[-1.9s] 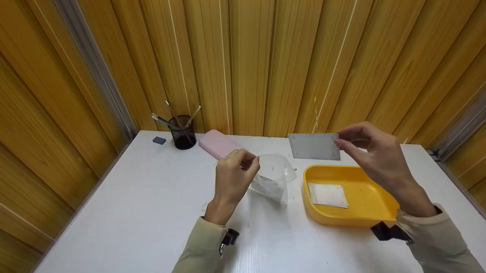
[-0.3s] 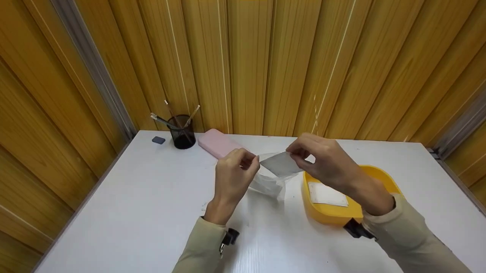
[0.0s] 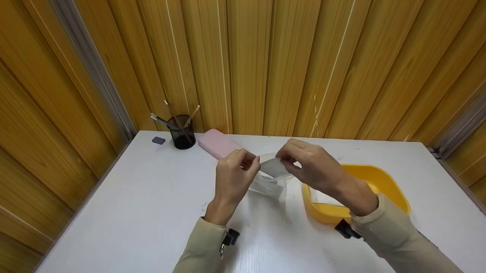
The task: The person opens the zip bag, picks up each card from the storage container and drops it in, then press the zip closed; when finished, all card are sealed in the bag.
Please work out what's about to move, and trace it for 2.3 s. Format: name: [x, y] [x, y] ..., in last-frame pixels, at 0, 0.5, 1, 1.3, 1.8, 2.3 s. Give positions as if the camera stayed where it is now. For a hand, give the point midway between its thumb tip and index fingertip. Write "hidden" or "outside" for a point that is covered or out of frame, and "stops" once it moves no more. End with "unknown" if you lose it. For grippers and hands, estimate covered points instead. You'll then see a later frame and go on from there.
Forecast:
right hand: [286, 163] [278, 167] [277, 169] [285, 163] [307, 157] [327, 162]

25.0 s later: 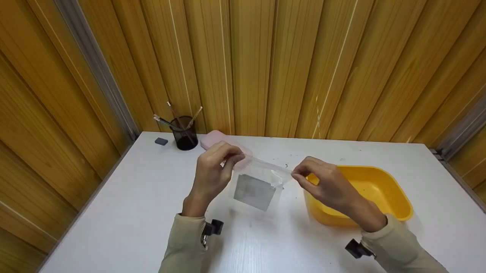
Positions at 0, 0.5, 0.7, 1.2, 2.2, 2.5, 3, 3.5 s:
left hand: [247, 159] [249, 161] [258, 163] [266, 170] [251, 156] [256, 161] [246, 167] [241, 181]
right hand: [298, 182] [300, 176] [296, 174] [287, 186] [287, 199] [285, 189] [288, 184] [285, 188]

